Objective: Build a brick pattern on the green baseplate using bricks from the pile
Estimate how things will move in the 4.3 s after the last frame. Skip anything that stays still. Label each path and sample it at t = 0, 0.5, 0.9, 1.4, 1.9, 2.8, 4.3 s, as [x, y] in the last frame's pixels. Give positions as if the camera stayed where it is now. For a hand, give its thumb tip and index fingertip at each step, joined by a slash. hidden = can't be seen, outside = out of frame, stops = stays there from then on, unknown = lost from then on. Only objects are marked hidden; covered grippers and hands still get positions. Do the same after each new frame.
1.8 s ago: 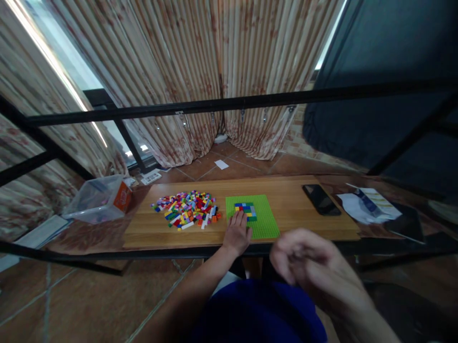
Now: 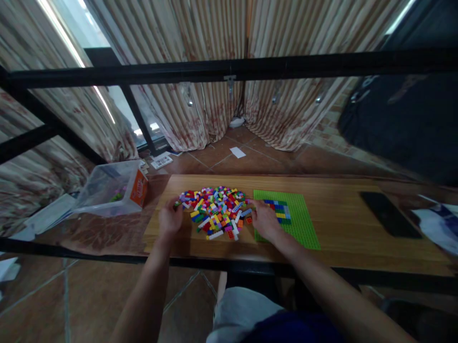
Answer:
blue brick: [177, 205] [211, 218] [249, 226] [281, 250] [307, 241] [312, 231] [274, 206]
left hand: [181, 205]/[181, 199] [210, 215]/[208, 217] [253, 233]/[246, 228] [254, 236]/[247, 229] [228, 215]/[230, 207] [272, 225]/[267, 205] [271, 227]/[266, 206]
right hand: [255, 212]/[247, 203] [250, 214]/[243, 205] [251, 232]/[247, 225] [283, 247]/[276, 245] [312, 241]/[304, 231] [317, 233]/[310, 228] [275, 209]/[273, 206]

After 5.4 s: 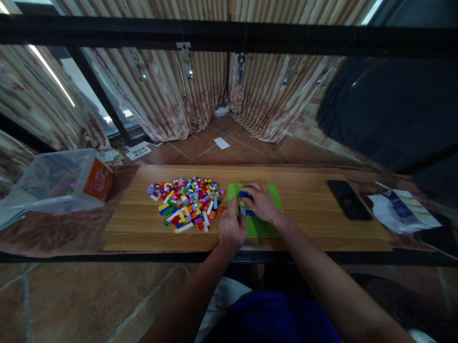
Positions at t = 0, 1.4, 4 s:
left hand: [241, 218]/[236, 197] [242, 219]/[238, 199] [247, 217]/[244, 203]
right hand: [244, 198]/[239, 192] [245, 197]/[241, 189] [235, 200]/[231, 198]

